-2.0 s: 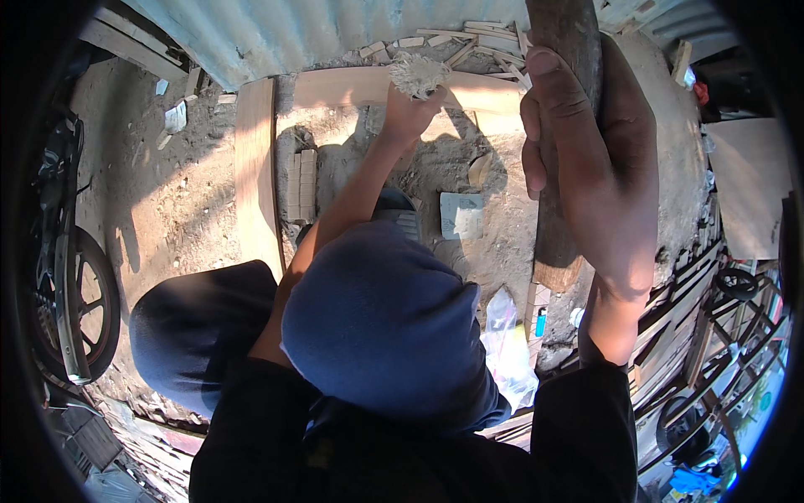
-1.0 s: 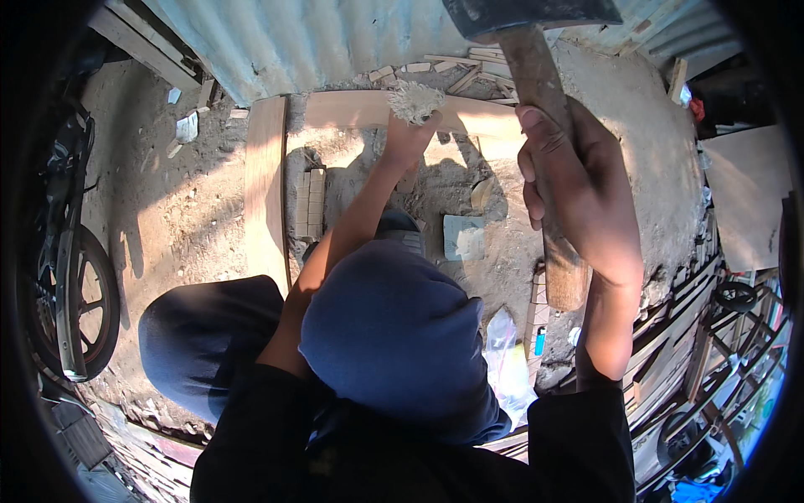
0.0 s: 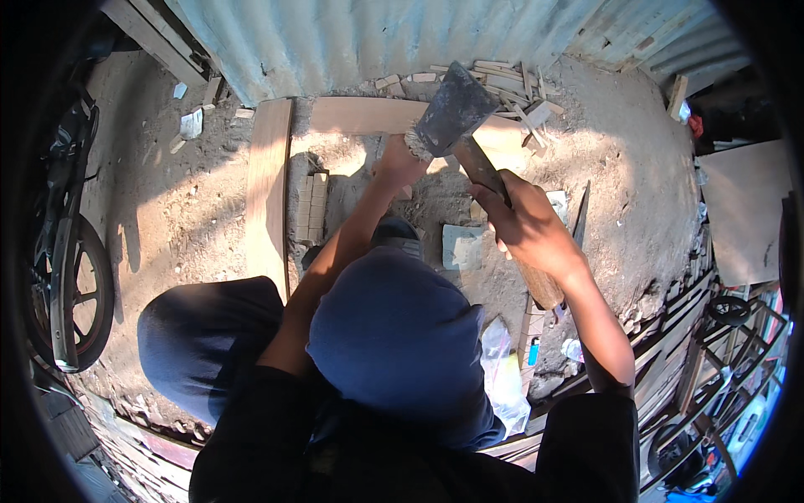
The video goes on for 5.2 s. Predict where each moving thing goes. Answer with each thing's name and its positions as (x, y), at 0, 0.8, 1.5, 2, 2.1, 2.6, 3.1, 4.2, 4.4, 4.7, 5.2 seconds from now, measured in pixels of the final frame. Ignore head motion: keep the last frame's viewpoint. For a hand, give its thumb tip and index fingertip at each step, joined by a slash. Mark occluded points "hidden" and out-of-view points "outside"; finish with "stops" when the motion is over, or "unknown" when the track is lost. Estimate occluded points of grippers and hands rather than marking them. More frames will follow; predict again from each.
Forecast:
hatchet with wooden handle: (475, 161) (479, 251) (482, 233) (482, 233) (482, 233) (482, 233) (482, 233) (518, 222) (592, 206) (750, 176) (526, 127)
chisel with frayed handle: (415, 147) (402, 125) (382, 169) (383, 153) (384, 136) (393, 116) (400, 119) (428, 118) (417, 115) (424, 116) (414, 113)
notched reddish wood block: (404, 192) (404, 192) (408, 178) (409, 172) (414, 170) (410, 174) (411, 175) hidden hidden hidden (409, 184)
left hand: (437, 142)/(432, 122) (416, 129)/(412, 137) (374, 128)/(365, 145) (390, 116)/(378, 131) (395, 105)/(382, 121) (417, 113)/(411, 121) (428, 122)/(420, 112) (446, 123)/(437, 108) (442, 121)/(433, 108) (443, 123)/(435, 112) (439, 121)/(422, 110)
right hand: (481, 192)/(492, 202) (463, 253)/(479, 249) (391, 213)/(411, 166) (395, 187)/(408, 173) (397, 185)/(410, 172) (393, 188)/(407, 172) (394, 187)/(406, 173) (529, 253)/(523, 257) (592, 230)/(589, 233) (732, 176)/(723, 162) (507, 154)/(506, 157)

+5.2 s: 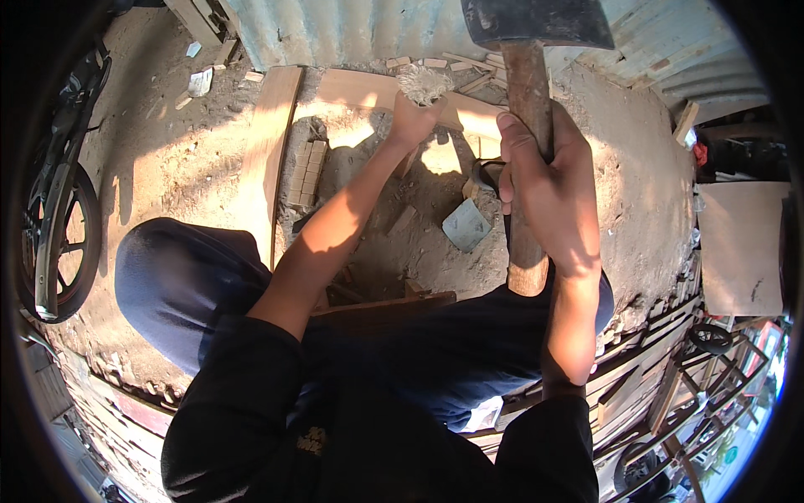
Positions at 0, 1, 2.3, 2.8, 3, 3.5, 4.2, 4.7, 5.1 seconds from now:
hatchet with wooden handle: (529, 101) (464, 140) (441, 174) (443, 171) (445, 171) (446, 171) (459, 168) (501, 124) (564, 114)
chisel with frayed handle: (423, 91) (426, 124) (401, 109) (417, 86) (420, 96) (427, 97) (427, 96) (441, 100) (436, 98)
left hand: (447, 101)/(432, 90) (448, 118)/(440, 98) (429, 107)/(422, 114) (445, 96)/(431, 107) (444, 102)/(434, 112) (451, 111)/(448, 105) (452, 109)/(450, 101) (470, 117)/(463, 94) (459, 112)/(451, 99)
right hand: (507, 120)/(507, 127) (469, 162)/(486, 153) (433, 197)/(445, 188) (438, 198)/(450, 192) (438, 197)/(452, 186) (439, 198)/(453, 187) (450, 176)/(453, 179) (491, 157)/(500, 142) (526, 148)/(536, 135)

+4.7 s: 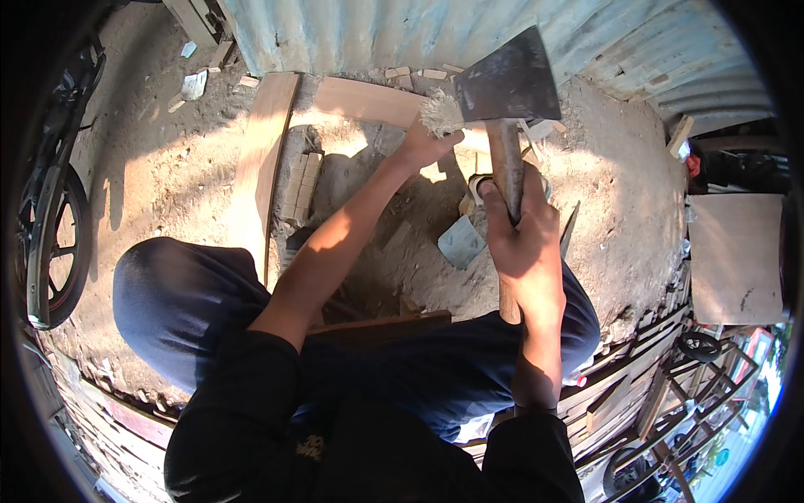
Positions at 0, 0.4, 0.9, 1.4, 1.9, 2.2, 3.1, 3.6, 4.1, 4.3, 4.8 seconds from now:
hatchet with wooden handle: (506, 157) (576, 159) (545, 150) (526, 153) (495, 155) (564, 135) (493, 145) (454, 151) (446, 155) (457, 160) (448, 185)
chisel with frayed handle: (440, 118) (435, 115) (432, 111) (429, 114) (423, 112) (436, 118) (419, 110) hidden hidden hidden (413, 124)
left hand: (468, 137)/(462, 112) (458, 131)/(449, 116) (450, 128)/(445, 113) (449, 128)/(446, 116) (444, 126)/(441, 112) (459, 138)/(453, 117) (445, 128)/(440, 112) (445, 130)/(440, 106) (438, 139)/(440, 115) (438, 139)/(437, 116) (434, 138)/(433, 126)
right hand: (495, 193)/(504, 176) (536, 195)/(544, 177) (508, 202)/(524, 166) (514, 194)/(517, 175) (482, 188)/(491, 171) (514, 175)/(532, 162) (488, 184)/(493, 181) (453, 184)/(467, 173) (445, 196)/(459, 179) (453, 194)/(460, 190) (442, 201)/(447, 199)

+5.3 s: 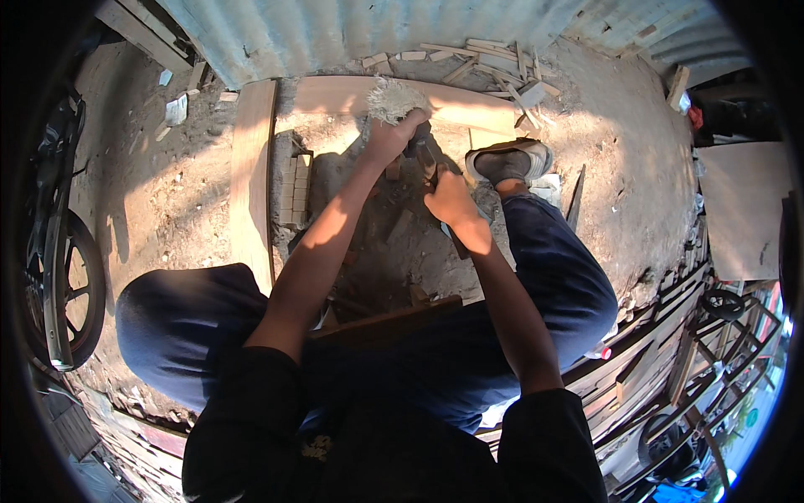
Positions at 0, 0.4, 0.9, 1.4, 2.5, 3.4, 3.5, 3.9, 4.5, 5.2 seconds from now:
hatchet with wooden handle: (432, 170) (432, 161) (431, 172) (427, 171) (430, 173) (512, 101) (537, 72) (442, 132) (517, 114) (502, 75)
chisel with frayed handle: (396, 108) (387, 112) (387, 123) (379, 120) (387, 89) (400, 96) (402, 97) (394, 106) (404, 99) (398, 99)
left hand: (418, 113)/(416, 116) (404, 131)/(391, 119) (402, 145)/(394, 128) (395, 127)/(383, 121) (414, 86)/(407, 84) (426, 98)/(416, 85) stops
right hand: (428, 193)/(437, 179) (428, 183)/(439, 167) (421, 189)/(435, 178) (419, 188)/(433, 183) (421, 192)/(436, 186) (495, 136)/(495, 118) (504, 125)/(515, 92) (442, 174)/(456, 144) (505, 152)/(500, 160) (473, 125)/(493, 109)

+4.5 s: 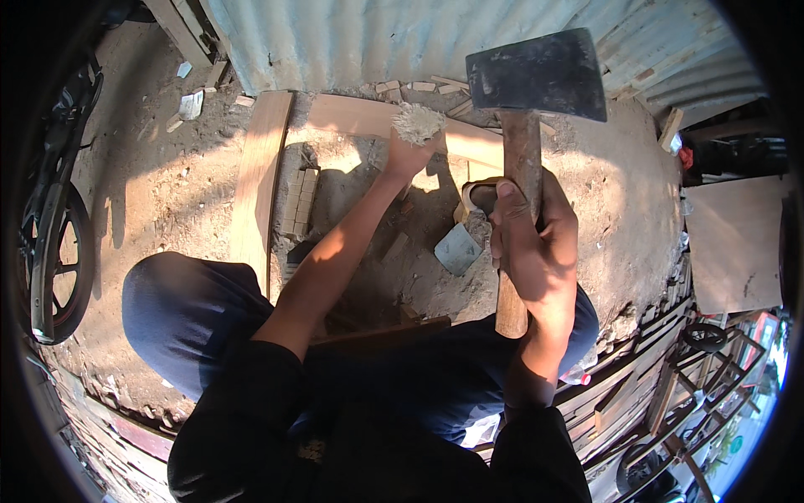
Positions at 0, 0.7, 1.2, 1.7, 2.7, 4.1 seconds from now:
hatchet with wooden handle: (523, 153) (514, 120) (501, 123) (531, 140) (529, 144) (483, 172)
chisel with frayed handle: (417, 128) (411, 127) (406, 127) (414, 127) (460, 134) (414, 141)
left hand: (439, 136)/(433, 124) (438, 133)/(433, 121) (436, 131)/(432, 119) (440, 133)/(432, 118) (464, 148)/(454, 128) (445, 136)/(435, 114)
right hand: (511, 185)/(505, 191) (487, 160)/(503, 148) (483, 163)/(499, 150) (507, 163)/(509, 167) (535, 172)/(532, 177) (483, 186)/(497, 180)

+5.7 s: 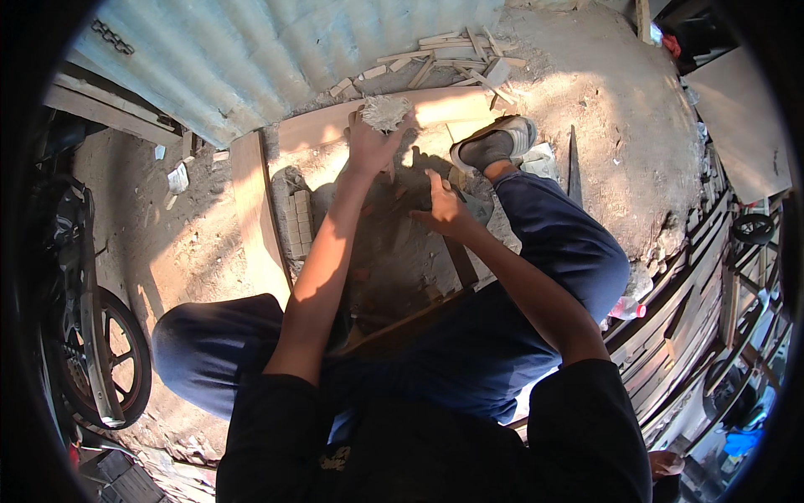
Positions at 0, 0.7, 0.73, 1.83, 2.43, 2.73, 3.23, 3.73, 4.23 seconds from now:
chisel with frayed handle: (384, 119) (403, 160) (401, 165) (402, 186) stops
notched reddish wood block: (388, 171) (388, 171) (388, 171) (388, 171) (388, 171) (388, 171) (388, 171) (388, 171) (387, 210)
left hand: (408, 121)/(395, 109) (287, 33)/(288, 9) (245, 25)/outside (126, 265)/(125, 250) (122, 261)/(123, 247) (116, 256)/(120, 243) (88, 137)/(104, 122) (157, 72)/(179, 78) (253, 146)/(260, 139)
right hand: (418, 216)/(434, 176) (398, 164)/(407, 158) (402, 173)/(411, 164) (433, 209)/(435, 205) (433, 209)/(434, 205) (432, 210)/(433, 205) (431, 211)/(432, 207) (420, 222)/(425, 217) (391, 243)/(408, 246)

